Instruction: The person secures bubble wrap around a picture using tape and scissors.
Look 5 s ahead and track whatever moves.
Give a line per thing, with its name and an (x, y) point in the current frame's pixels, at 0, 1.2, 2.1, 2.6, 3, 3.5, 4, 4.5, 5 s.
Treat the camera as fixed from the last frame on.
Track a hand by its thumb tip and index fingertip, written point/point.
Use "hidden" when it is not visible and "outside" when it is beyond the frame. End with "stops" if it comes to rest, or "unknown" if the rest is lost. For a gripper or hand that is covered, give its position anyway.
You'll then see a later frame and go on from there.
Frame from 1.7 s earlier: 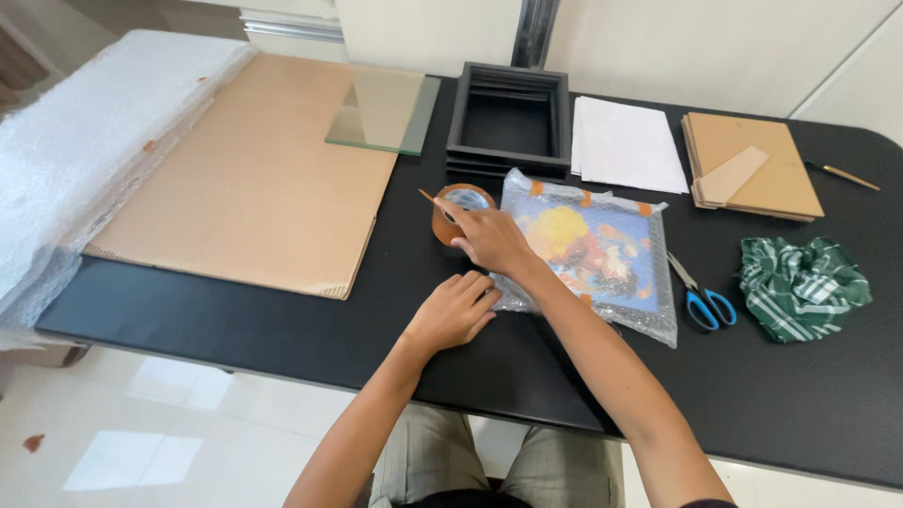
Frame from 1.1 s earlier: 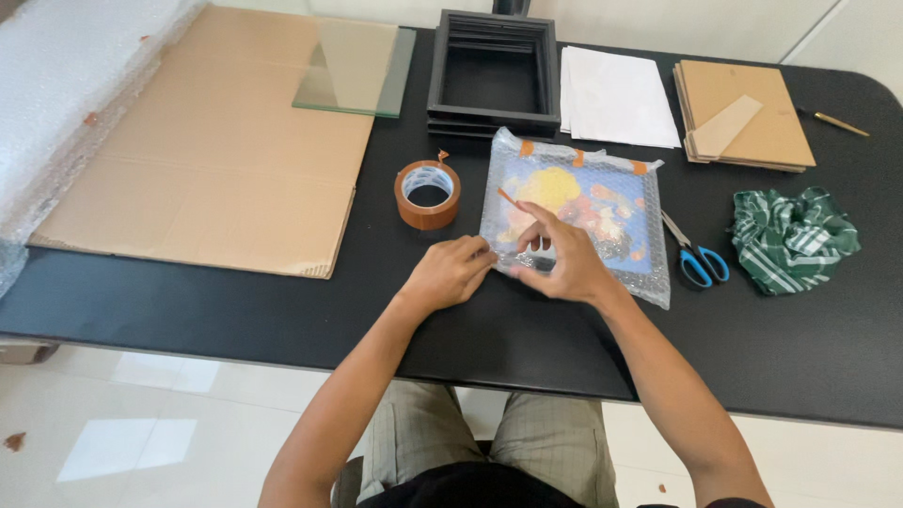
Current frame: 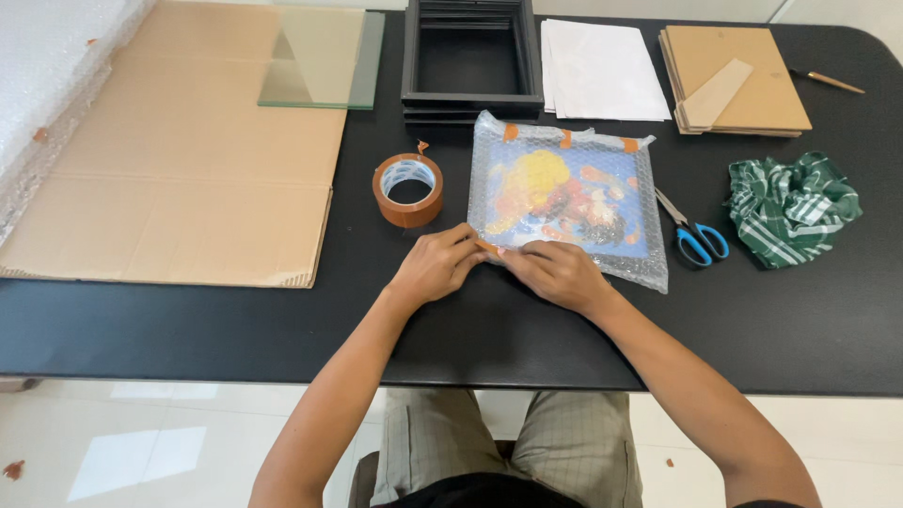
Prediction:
bubble-wrapped picture: (564, 200) (564, 200) (564, 200) (564, 200) (564, 200) (564, 200) (564, 200) (563, 198) (575, 216)
short strip of brown tape: (488, 247) (503, 256) (504, 252) (506, 254) (505, 251) (506, 253) (504, 250) (504, 252) (524, 276)
left hand: (486, 254)/(479, 255) (502, 255)/(496, 254) (503, 264)/(498, 253) (507, 263)/(499, 251) (506, 254)/(492, 253) (505, 250)/(499, 247) (510, 255)/(505, 245) (509, 175)/(506, 172) (495, 166)/(496, 130)
right hand: (511, 264)/(501, 252) (509, 266)/(516, 264) (508, 254)/(514, 249) (511, 243)/(510, 249) (509, 234)/(508, 239) (506, 234)/(509, 235) (529, 221)/(525, 217) (524, 163)/(525, 149) (511, 161)/(508, 135)

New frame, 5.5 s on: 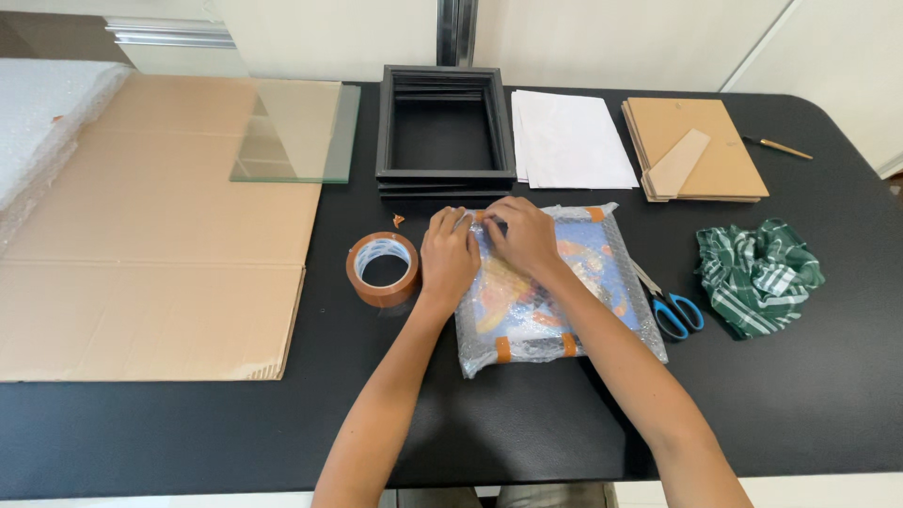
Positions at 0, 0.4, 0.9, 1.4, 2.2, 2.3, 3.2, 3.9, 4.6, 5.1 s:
left hand: (470, 237)/(470, 219) (469, 237)/(470, 225) (465, 249)/(476, 229) (459, 235)/(471, 209) (467, 214)/(476, 214) (466, 213)/(476, 212) (466, 215)/(469, 206) (467, 233)/(474, 213) (475, 229)/(471, 226) (486, 238)/(482, 218)
right hand: (485, 221)/(484, 222) (493, 230)/(488, 231) (499, 237)/(481, 227) (472, 236)/(482, 227) (477, 224)/(485, 224) (477, 222)/(484, 222) (496, 225)/(481, 234) (490, 231)/(486, 233) (493, 227)/(490, 231) (576, 230)/(582, 208)

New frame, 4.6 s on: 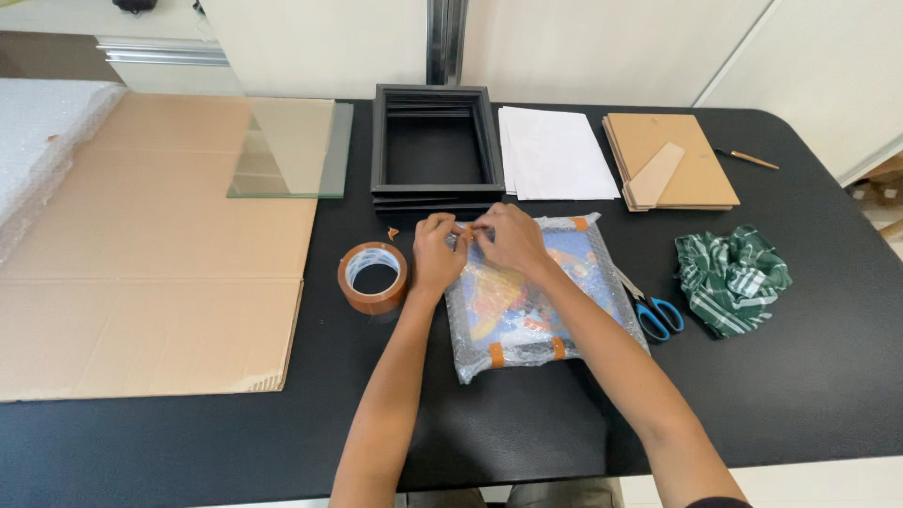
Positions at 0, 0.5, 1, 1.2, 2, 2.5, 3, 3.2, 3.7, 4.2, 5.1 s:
brown packing tape roll: (372, 277) (372, 277) (372, 277) (372, 277) (567, 238) (593, 252) (593, 266) (593, 266) (589, 273) (584, 286) (562, 276)
short strip of brown tape: (497, 354) (496, 351) (475, 353) stops
left hand: (465, 240)/(461, 238) (475, 249)/(471, 230) (518, 313)/(518, 283) (451, 280)/(442, 267) (562, 274)/(551, 252) (583, 287)/(588, 261) (575, 297)/(583, 278) (577, 289)/(579, 270) (578, 291)/(568, 270) (571, 303)/(567, 290) (560, 283)/(535, 225)
right hand: (482, 238)/(479, 242) (561, 240)/(566, 219) (603, 285)/(608, 287) (612, 280)/(608, 285) (586, 279)/(606, 215) (572, 283)/(618, 235) (571, 303)/(642, 222) (566, 295)/(638, 250) (558, 288)/(614, 268) (569, 295)/(633, 239) (558, 300)/(577, 288)

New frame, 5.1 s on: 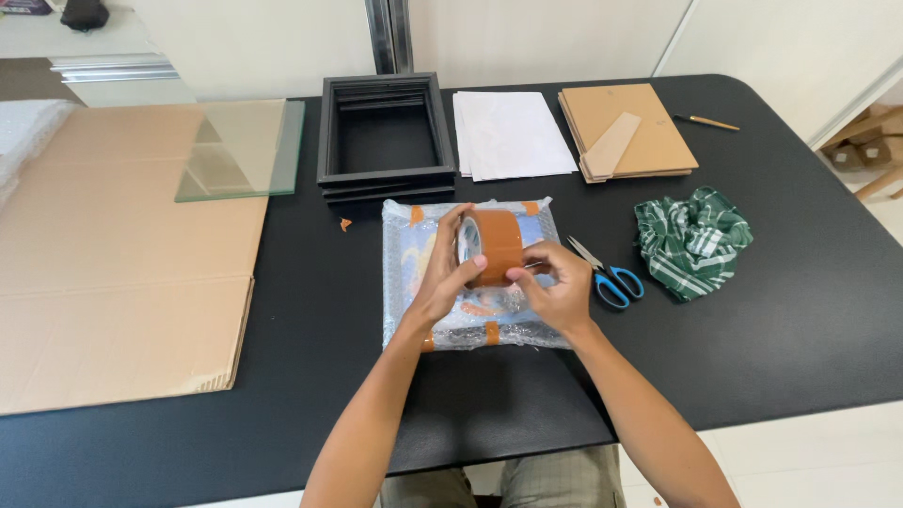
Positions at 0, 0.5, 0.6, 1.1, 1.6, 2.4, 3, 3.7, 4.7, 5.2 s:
brown packing tape roll: (491, 248) (478, 257) (477, 253) (470, 251) (474, 253) (485, 259) (502, 270) (509, 278) (550, 279) (551, 283)
left hand: (488, 255)/(467, 201) (503, 292)/(457, 218) (502, 289)/(451, 216) (501, 288)/(445, 214) (506, 291)/(446, 218) (506, 283)/(460, 222) (513, 282)/(475, 235) (508, 249)/(510, 251) (549, 281)/(546, 245) (549, 289)/(546, 250)
right hand: (496, 275)/(517, 262) (501, 280)/(519, 265) (500, 277)/(516, 262) (499, 272)/(514, 254) (520, 263)/(519, 257) (510, 264)/(523, 272) (527, 263)/(525, 272) (523, 251)/(525, 254) (645, 300)/(633, 275) (616, 285)/(606, 264)

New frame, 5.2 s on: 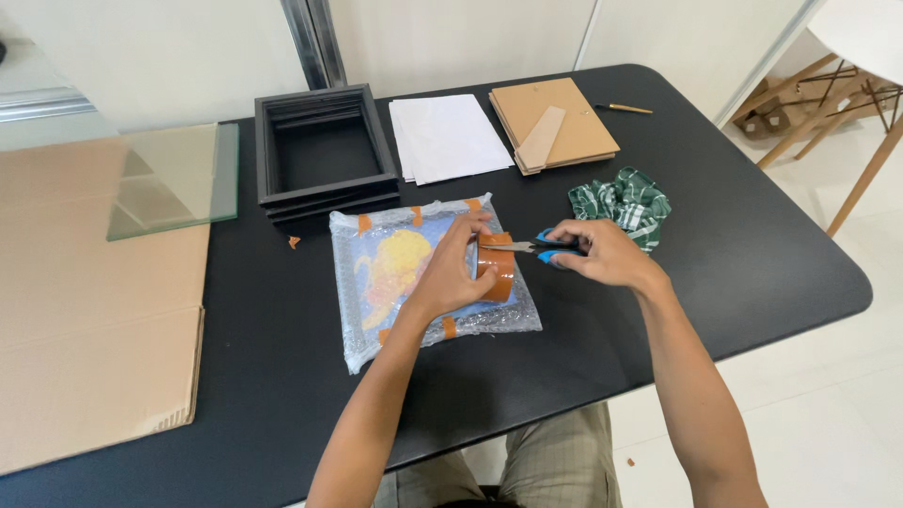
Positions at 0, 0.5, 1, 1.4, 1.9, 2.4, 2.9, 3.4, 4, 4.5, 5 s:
brown packing tape roll: (492, 267) (491, 269) (493, 271) (495, 272) (497, 272) (499, 274) (501, 275) (482, 264) (456, 263) (385, 255) (343, 253)
blue-handled scissors: (536, 247) (546, 243) (537, 254) (541, 255) (556, 249) (534, 249) (532, 253) (503, 239) (449, 220) (382, 224) (339, 222)
small scrap of brown tape: hidden (518, 235) (524, 237) (527, 239) (531, 241) (472, 210) (473, 214) (359, 244) hidden hidden hidden
left hand: (494, 273)/(486, 237) (495, 279)/(490, 240) (495, 282)/(492, 244) (497, 284)/(496, 246) (502, 287)/(489, 233) (509, 245)/(467, 210) (497, 235)/(464, 216) (371, 231)/(366, 237) (294, 256)/(286, 252) (282, 257)/(290, 260) (295, 257)/(289, 246)
right hand: (554, 261)/(544, 243) (566, 263)/(560, 236) (558, 272)/(549, 251) (563, 270)/(553, 259) (573, 274)/(570, 243) (543, 267)/(555, 241) (525, 269)/(530, 258) (488, 256)/(504, 241) (455, 244)/(459, 226) (395, 244)/(400, 224) (355, 242)/(357, 220)

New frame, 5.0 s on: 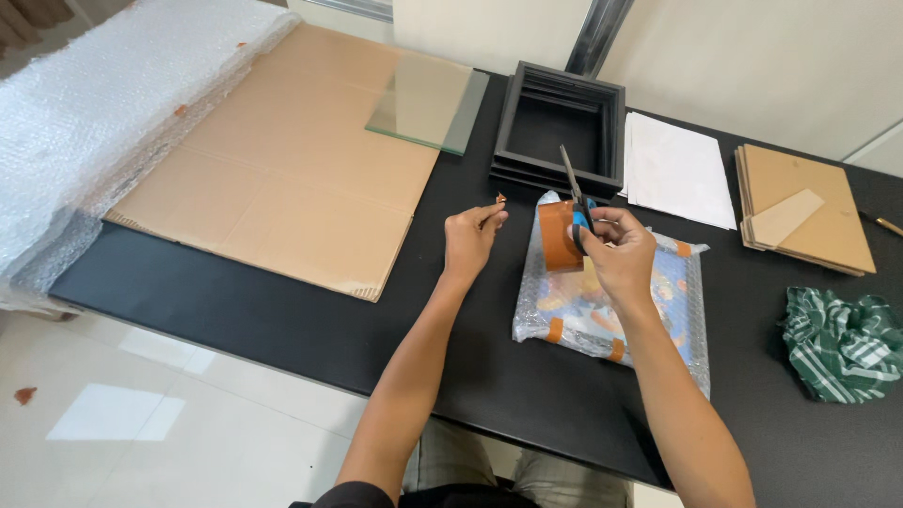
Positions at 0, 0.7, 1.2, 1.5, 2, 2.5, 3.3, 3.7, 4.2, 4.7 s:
brown packing tape roll: (560, 236) (587, 237) (596, 266) (597, 271) (595, 270) (589, 272) (590, 276) stops
blue-handled scissors: (578, 207) (611, 215) (623, 268) (623, 272) (623, 267) (619, 272) stops
left hand: (503, 215)/(504, 204) (524, 220)/(519, 174) (602, 250)/(615, 245) (585, 230)/(591, 238) (538, 224)/(536, 214) (522, 224)/(525, 208) (499, 219)/(509, 196) (498, 223)/(514, 229) (493, 210)/(497, 222) (516, 220)/(516, 215)
right hand: (578, 231)/(590, 213) (595, 235)/(616, 220) (606, 281)/(628, 262) (605, 284)/(628, 266) (607, 279)/(629, 261) (602, 283)/(623, 265) stops

